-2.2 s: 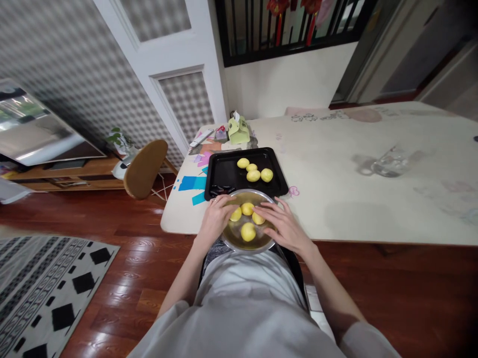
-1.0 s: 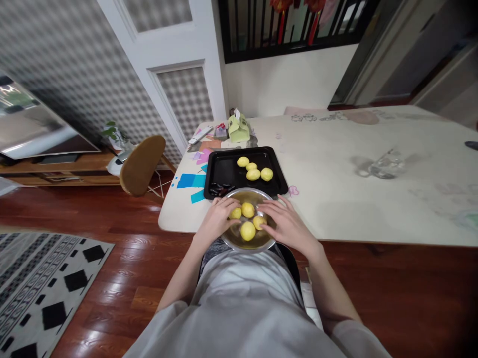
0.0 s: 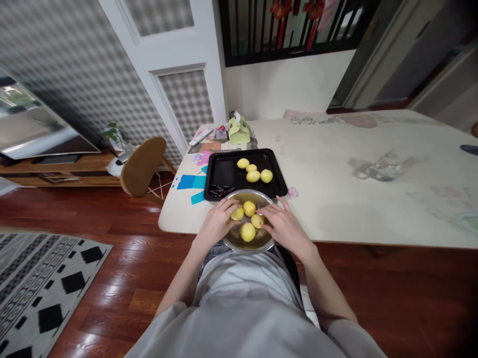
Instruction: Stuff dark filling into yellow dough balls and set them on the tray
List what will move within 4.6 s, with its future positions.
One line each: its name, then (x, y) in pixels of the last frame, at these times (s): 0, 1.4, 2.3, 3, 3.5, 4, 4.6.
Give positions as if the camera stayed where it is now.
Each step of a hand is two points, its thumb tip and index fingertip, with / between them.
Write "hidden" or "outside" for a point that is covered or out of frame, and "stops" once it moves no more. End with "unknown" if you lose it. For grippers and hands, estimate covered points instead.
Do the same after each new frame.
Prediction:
yellow lemon-like ball: (266, 176) (266, 182) (233, 227) (234, 227) (234, 227) (234, 227) hidden
yellow lemon-like ball: (253, 176) (253, 176) (253, 176) (253, 176) (252, 177) (260, 180) (271, 209)
left hand: (238, 221)/(243, 209) (230, 221)/(239, 220) (212, 225)/(226, 226) (218, 226)/(230, 226) (227, 232)/(235, 229) (228, 232)/(236, 228) (262, 229)/(262, 221)
right hand: (265, 222)/(254, 216) (270, 186)/(260, 178) (237, 232)/(227, 226) (260, 192)/(253, 188) (257, 183)/(249, 174) (263, 186)/(257, 177) (274, 216)/(268, 204)

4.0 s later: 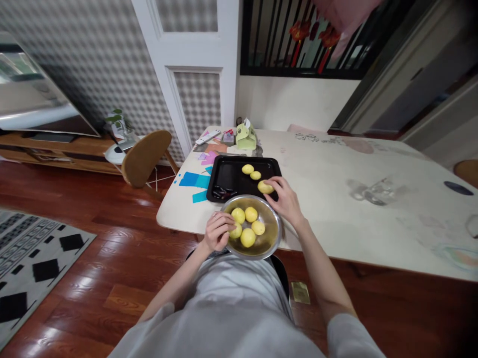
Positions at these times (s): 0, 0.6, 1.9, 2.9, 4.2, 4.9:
yellow lemon-like ball: (258, 227) (258, 229) (254, 224) (262, 239) stops
yellow lemon-like ball: (265, 187) (275, 217) (266, 217) (261, 224) stops
yellow lemon-like ball: (255, 175) (255, 175) (255, 175) (255, 175) (256, 177) (249, 220)
left hand: (230, 234)/(237, 231) (261, 235)/(262, 228) (251, 230)/(253, 221) (253, 240)/(252, 231) (253, 182)/(261, 176) (250, 228)/(259, 218)
right hand: (267, 193)/(263, 184) (276, 224)/(272, 212) (267, 223)/(260, 214) (266, 233)/(260, 227) (279, 226)/(272, 222) (275, 227)/(266, 222)

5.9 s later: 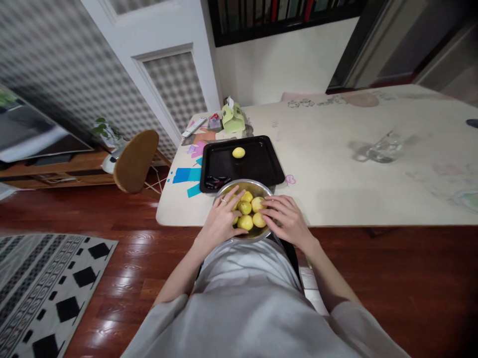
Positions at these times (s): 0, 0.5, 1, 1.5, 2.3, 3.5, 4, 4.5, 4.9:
yellow lemon-like ball: (238, 152) (238, 152) (238, 152) (238, 152) (238, 154) (251, 198) stops
dark oblong grape: hidden hidden hidden hidden hidden hidden hidden (210, 190) (234, 202)
left hand: (245, 230)/(242, 219) (240, 230)/(245, 220) (243, 231)/(242, 225) (246, 233)/(246, 223) (230, 216)/(240, 212) (228, 219)/(234, 206) (216, 188)/(215, 184) (216, 186)/(215, 186) (233, 204)/(233, 204)
right hand: (264, 215)/(258, 215) (260, 218)/(255, 217) (259, 223)/(254, 222) (264, 210)/(256, 211) (242, 158)/(235, 150) (269, 205)/(260, 195) (279, 206)/(265, 197) stops

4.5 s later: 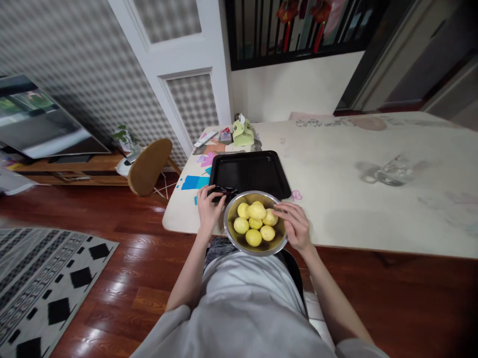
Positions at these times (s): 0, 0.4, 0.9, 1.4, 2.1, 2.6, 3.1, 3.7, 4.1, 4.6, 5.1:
dark oblong grape: (217, 199) (240, 212) (247, 220) stops
dark oblong grape: hidden hidden hidden hidden (214, 191) (231, 205) (257, 228) stops
left hand: (223, 195)/(223, 196) (240, 214)/(240, 215) (251, 225)/(248, 223) (228, 204)/(230, 202) (214, 191)/(218, 192) (230, 207)/(229, 205) (255, 230)/(258, 227) (252, 228)/(251, 230) (239, 211)/(241, 211) (218, 190)/(221, 190) (220, 190)/(224, 190)

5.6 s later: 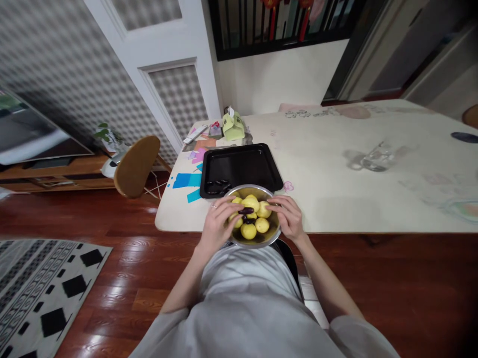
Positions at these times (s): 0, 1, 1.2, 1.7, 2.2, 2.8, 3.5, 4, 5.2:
yellow lemon-like ball: (251, 203) (251, 203) (251, 203) (251, 203) (251, 203) (251, 203) (255, 193) stops
dark oblong grape: (246, 211) (260, 219) stops
dark oblong grape: hidden hidden hidden hidden (217, 182) (234, 203) (237, 204) hidden (250, 208)
left hand: (240, 215)/(245, 210) (261, 223)/(268, 223) (261, 224)/(264, 219) (215, 182)/(222, 181) (217, 184)/(221, 183) (235, 207)/(239, 203) (238, 207)/(242, 204) (250, 208)/(256, 207) (207, 186)/(214, 184)
right hand: (279, 213)/(265, 209) (279, 213)/(264, 209) (279, 213)/(264, 209) (278, 212)/(265, 209) (279, 212)/(265, 208) (263, 210)/(257, 200) (252, 200)/(249, 187) (256, 199)/(252, 184) (280, 204)/(270, 196)

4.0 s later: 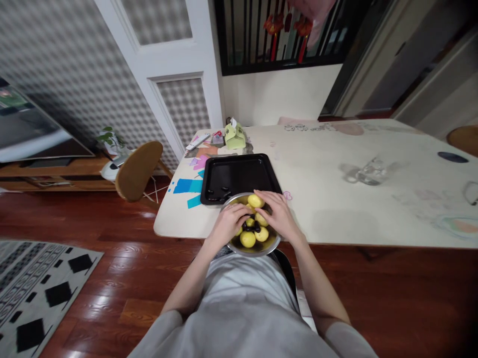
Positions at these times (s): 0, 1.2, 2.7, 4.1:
dark oblong grape: hidden (210, 191) (245, 214) (247, 215)
dark oblong grape: hidden hidden (226, 189) (240, 209)
left hand: (250, 216)/(255, 215) (208, 192)/(214, 191) (243, 209)/(249, 208) (238, 212)/(242, 204)
right hand: (255, 207)/(253, 192) (280, 213)/(269, 205) (278, 217)/(266, 213) (278, 217)/(266, 214)

